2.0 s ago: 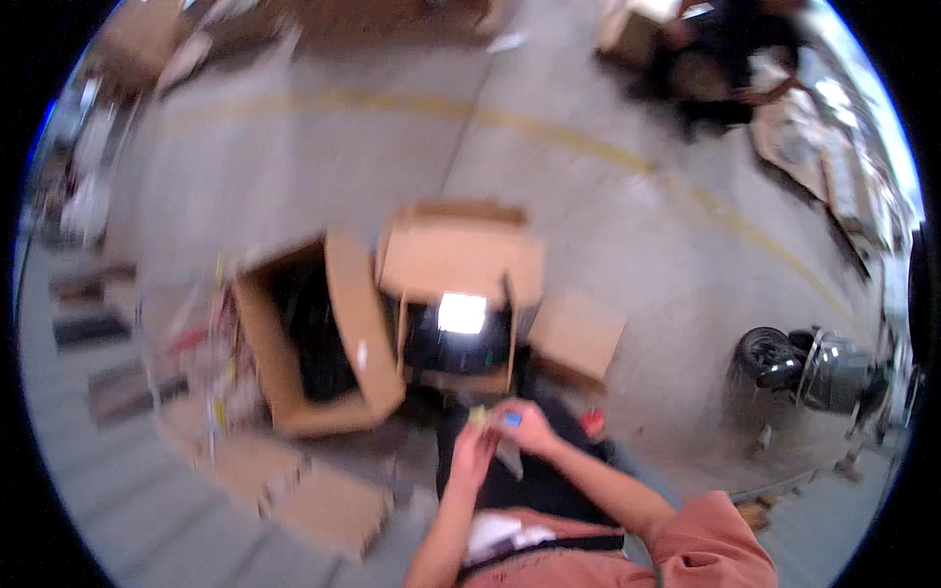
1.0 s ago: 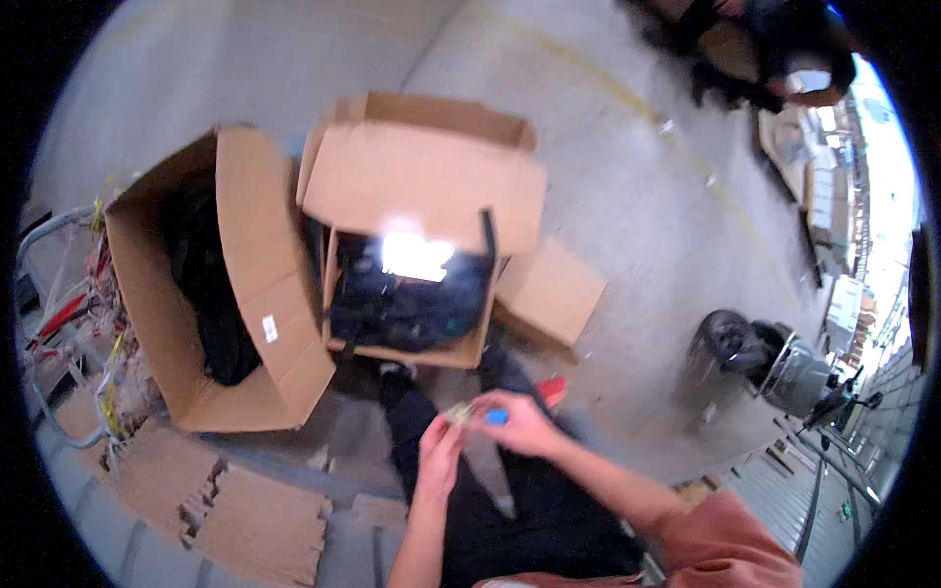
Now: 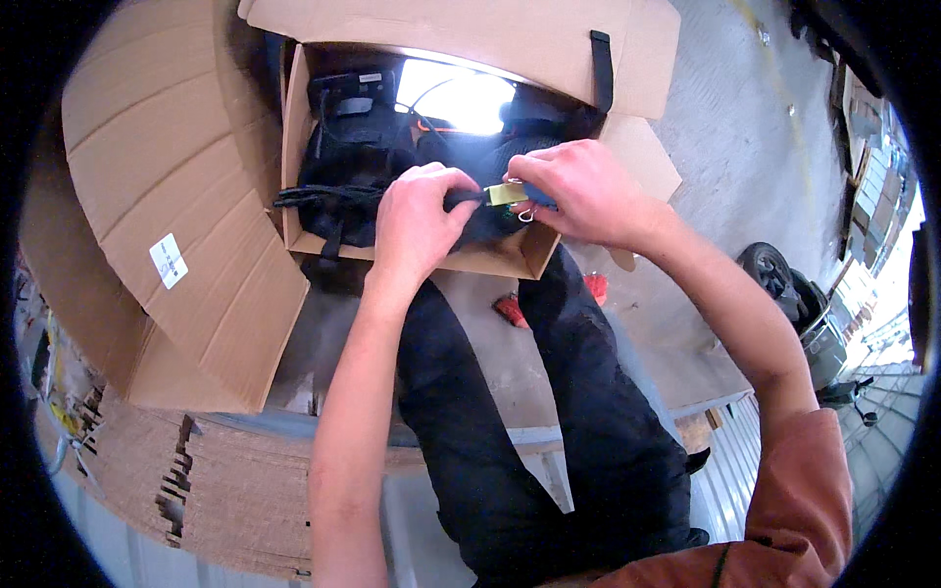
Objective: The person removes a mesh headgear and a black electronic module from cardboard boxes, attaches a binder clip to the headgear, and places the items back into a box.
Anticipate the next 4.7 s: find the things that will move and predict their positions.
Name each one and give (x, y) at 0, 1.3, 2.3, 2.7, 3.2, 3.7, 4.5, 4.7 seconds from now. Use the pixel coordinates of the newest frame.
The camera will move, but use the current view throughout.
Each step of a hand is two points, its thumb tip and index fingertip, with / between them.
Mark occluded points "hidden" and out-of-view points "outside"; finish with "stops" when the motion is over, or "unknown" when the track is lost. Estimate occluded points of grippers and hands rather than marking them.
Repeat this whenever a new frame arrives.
blue binder clip: (538, 194) (629, 195) (578, 232) (579, 221) (591, 198) (587, 186) (544, 216) (550, 197)
blue binder clip: hidden (633, 204) (566, 256) (226, 335) hidden hidden hidden hidden
black mesh pouch with cables and strap: (456, 210) (456, 210) (456, 210) (456, 210) (456, 210) (485, 194) (457, 201) (457, 195)
left hand: (464, 200)/(465, 191) (545, 235)/(530, 194) (557, 281)/(541, 251) (239, 349)/(225, 334) (439, 268)/(431, 242) (526, 199)/(527, 190) (501, 242)/(505, 233) (503, 230)/(510, 214)
right hand: (528, 207)/(528, 180) (640, 153)/(610, 176) (606, 214)/(588, 197) (606, 203)/(584, 202) (591, 212)/(602, 185) (594, 210)/(600, 180) (563, 229)/(551, 202) (562, 210)/(555, 181)

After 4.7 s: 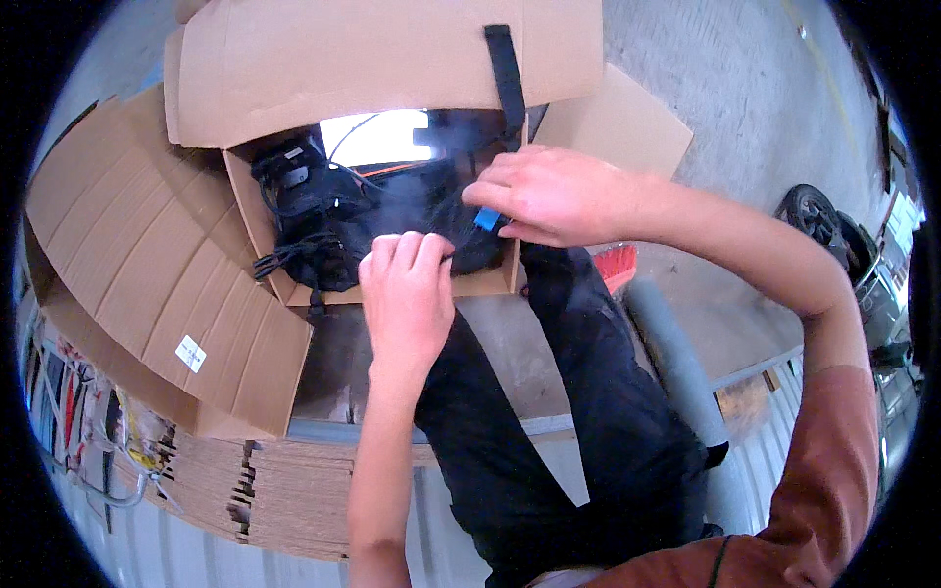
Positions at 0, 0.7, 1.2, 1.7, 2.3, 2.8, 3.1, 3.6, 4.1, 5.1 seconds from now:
yellow binder clip: hidden (415, 269) (408, 338) (403, 342) (447, 364) outside outside outside outside outside
blue binder clip: (487, 219) (518, 193) (520, 302) (518, 412) (535, 449) hidden hidden hidden hidden hidden
black mesh pouch with cables and strap: (412, 228) (411, 251) (382, 302) (408, 341) (418, 339) (495, 581) outside outside outside outside
black mesh headgear with electronic module: (309, 194) (309, 194) (309, 194) (309, 194) (309, 194) (325, 221) (325, 235) (384, 242) (394, 257) (410, 249)
left hand: (447, 263)/(445, 249) (382, 295)/(418, 273) (339, 311)/(375, 275) (387, 352)/(392, 317) (340, 346)/(375, 312) outside/(474, 532) outside outside outside outside
right hand: (504, 228)/(488, 202) (470, 283)/(466, 273) (431, 409)/(428, 389) (469, 480)/(437, 375) (501, 526)/(469, 431) (354, 205)/(363, 161) (357, 227)/(362, 210) (439, 239)/(465, 235) (443, 257)/(454, 234) (452, 199)/(450, 162)

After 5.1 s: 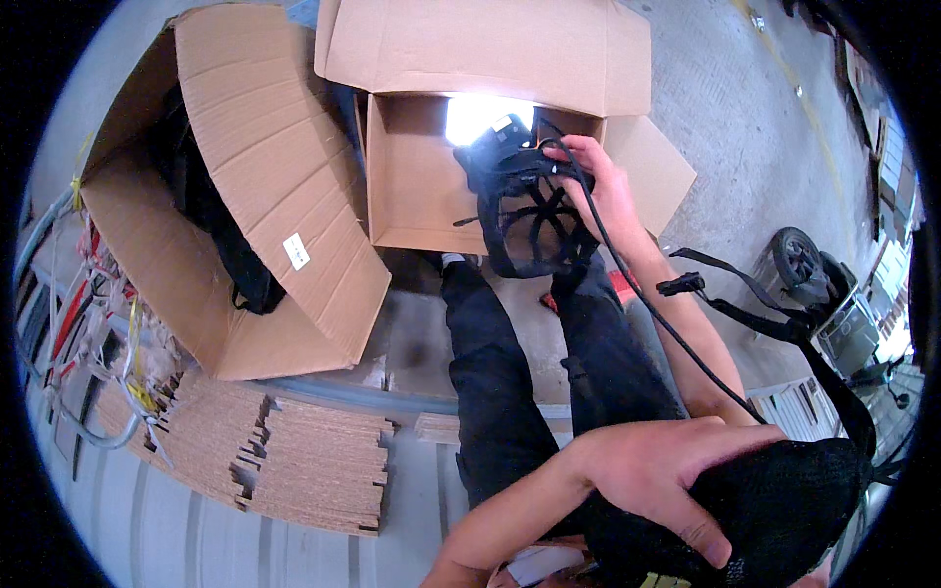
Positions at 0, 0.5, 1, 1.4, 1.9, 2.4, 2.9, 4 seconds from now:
yellow binder clip: (665, 582) (721, 556) (655, 419) (635, 458) (653, 487) (677, 528) (707, 582) (703, 581)
blue binder clip: hidden hidden (662, 472) (658, 508) hidden hidden hidden hidden
black mesh pouch with cables and strap: (757, 507) (761, 434) (607, 325) (623, 344) (779, 485) (795, 511) (794, 497) (792, 494)
left hand: (708, 569)/(802, 453) (758, 431)/(767, 364) (597, 370)/(584, 298) (557, 350)/(583, 319) (725, 541)/(771, 456) (775, 539)/(812, 488) (785, 520)/(815, 479) (778, 519)/(815, 473)
right hand: (559, 175)/(562, 151) (560, 178)/(560, 162) (544, 188)/(546, 172) (549, 188)/(551, 172) (569, 198)/(564, 178) (567, 192)/(565, 171) (561, 185)/(557, 168) (550, 180)/(543, 161)

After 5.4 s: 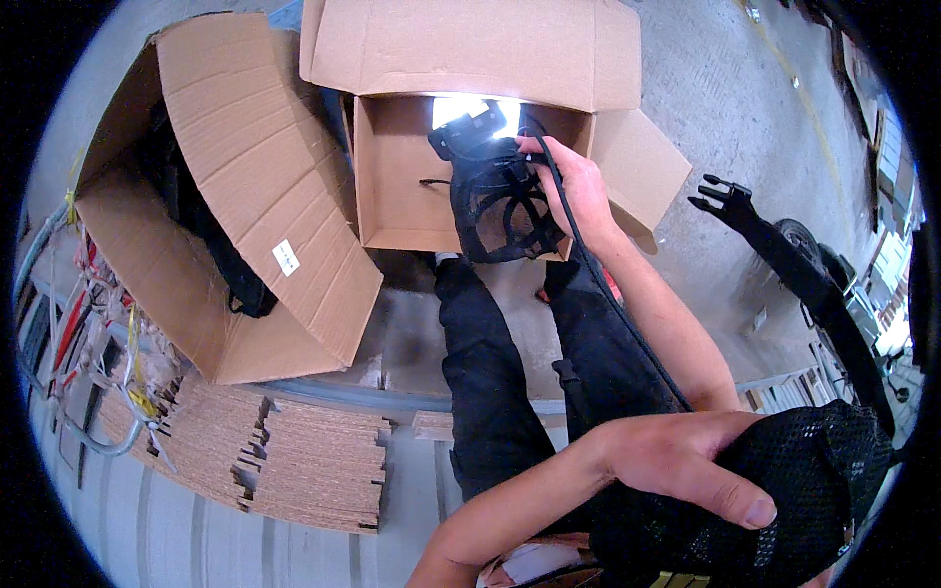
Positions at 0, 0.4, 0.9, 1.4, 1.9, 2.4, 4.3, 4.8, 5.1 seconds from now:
yellow binder clip: (682, 581) (682, 579) (673, 579) (665, 580) outside outside hidden (322, 581) (265, 569)
blue binder clip: hidden hidden hidden hidden hidden hidden (576, 574) (457, 577) (392, 551)
black mesh pouch with cables and strap: (779, 492) (783, 488) (774, 495) (747, 495) (750, 546) (747, 558) (578, 457) (307, 531) (269, 523)
black mesh headgear with electronic module: (500, 191) (495, 189) (495, 188) (487, 202) (499, 196) (498, 198) (499, 238) (520, 324) (617, 403)
left hand: (757, 522)/(804, 471) (762, 515)/(809, 472) (757, 519)/(802, 460) (743, 495)/(763, 463) (754, 560)/(792, 480) (754, 573)/(782, 517) (508, 483)/(561, 441) (262, 494)/(240, 481) (210, 491)/(189, 472)
right hand: (540, 164)/(528, 148) (542, 167)/(526, 149) (536, 161)/(527, 148) (521, 186)/(522, 168) (530, 177)/(521, 172) (532, 190)/(544, 165) (540, 250)/(529, 200) (556, 340)/(535, 307) (662, 416)/(640, 391)

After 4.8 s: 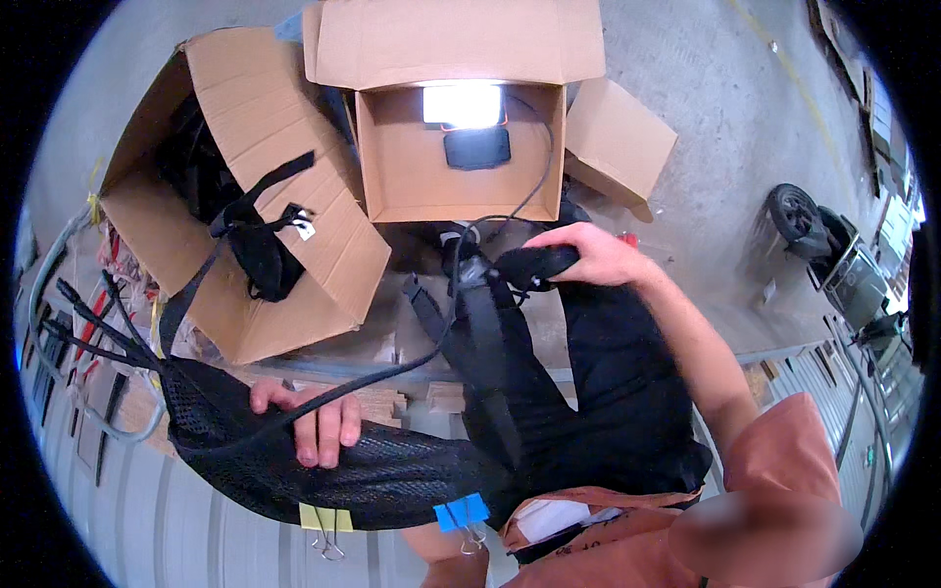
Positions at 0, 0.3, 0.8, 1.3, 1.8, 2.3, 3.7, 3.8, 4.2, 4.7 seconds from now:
yellow binder clip: (326, 517) (273, 514) (240, 558) (365, 546) outside outside (709, 572) stops
blue binder clip: (462, 513) (401, 495) (334, 566) (460, 508) hidden hidden hidden hidden hidden hidden
black mesh pouch with cables and strap: (316, 463) (281, 466) (250, 526) (333, 505) (759, 547) (794, 536) (794, 481) (793, 482) (793, 489) (792, 480)
black mesh headgear with electronic module: (515, 273) (609, 334) (497, 376) (542, 245) (553, 134) (490, 193) (490, 181) (490, 181) (492, 181) (509, 175)
left hand: (276, 430)/(255, 407) (227, 436)/(208, 411) (220, 510)/(202, 492) (323, 504)/(305, 465) outside/(778, 466) (757, 575)/(821, 443) (782, 518)/(808, 421) (783, 521)/(811, 422) (779, 531)/(814, 425) (773, 532)/(809, 423)
right hand: (549, 286)/(527, 258) (654, 344)/(631, 322) (548, 397)/(532, 393) (558, 270)/(552, 223) (580, 136)/(572, 97) (518, 154)/(511, 158) (527, 152)/(513, 152) (527, 152)/(512, 151) (529, 151)/(514, 147) (537, 142)/(528, 132)

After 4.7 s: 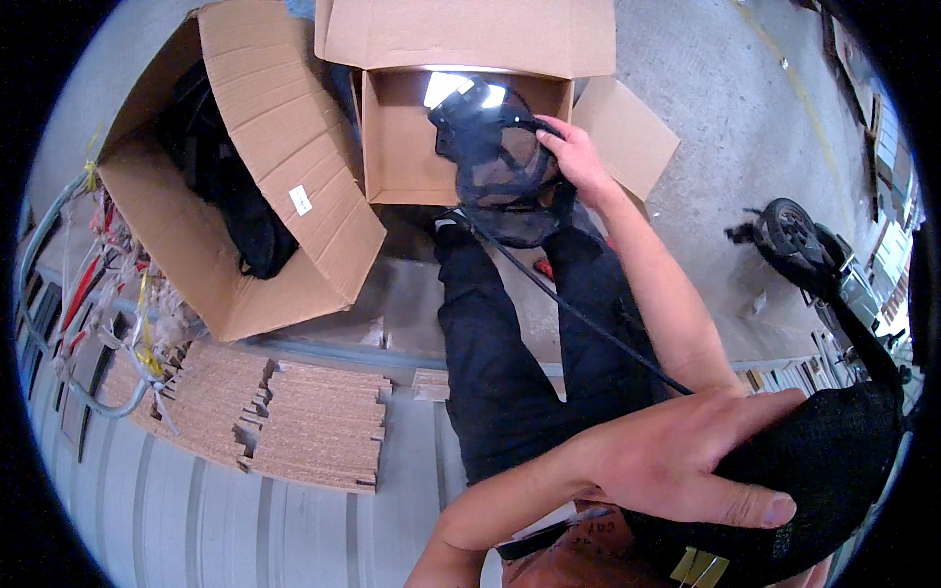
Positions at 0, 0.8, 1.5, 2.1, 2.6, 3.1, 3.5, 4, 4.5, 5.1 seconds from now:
yellow binder clip: (700, 569) (699, 567) (695, 563) (696, 560) (695, 552) (691, 555) (686, 550) (681, 552) (680, 550) (479, 418)
black mesh pouch with cables and strap: (787, 478) (784, 471) (782, 469) (784, 463) (781, 452) (779, 468) (767, 458) (767, 465) (765, 456) (462, 309)
black mesh headgear with electronic module: (507, 165) (524, 159) (520, 157) (521, 157) (520, 172) (523, 171) (515, 177) (515, 175) (508, 173) (561, 177)
left hand: (770, 527)/(802, 423) (761, 524)/(796, 415) (757, 520)/(793, 411) (758, 517)/(791, 406) (756, 513)/(788, 401) (755, 516)/(789, 402) (752, 512)/(788, 395) (747, 510)/(785, 387) (740, 504)/(784, 387) (396, 322)/(444, 262)
right hand: (538, 134)/(530, 124) (540, 117)/(532, 106) (535, 115)/(527, 105) (535, 116)/(526, 106) (540, 137)/(530, 126) (548, 135)/(534, 124) (541, 139)/(528, 129) (544, 137)/(529, 126) (540, 135)/(525, 124) (596, 174)/(580, 163)

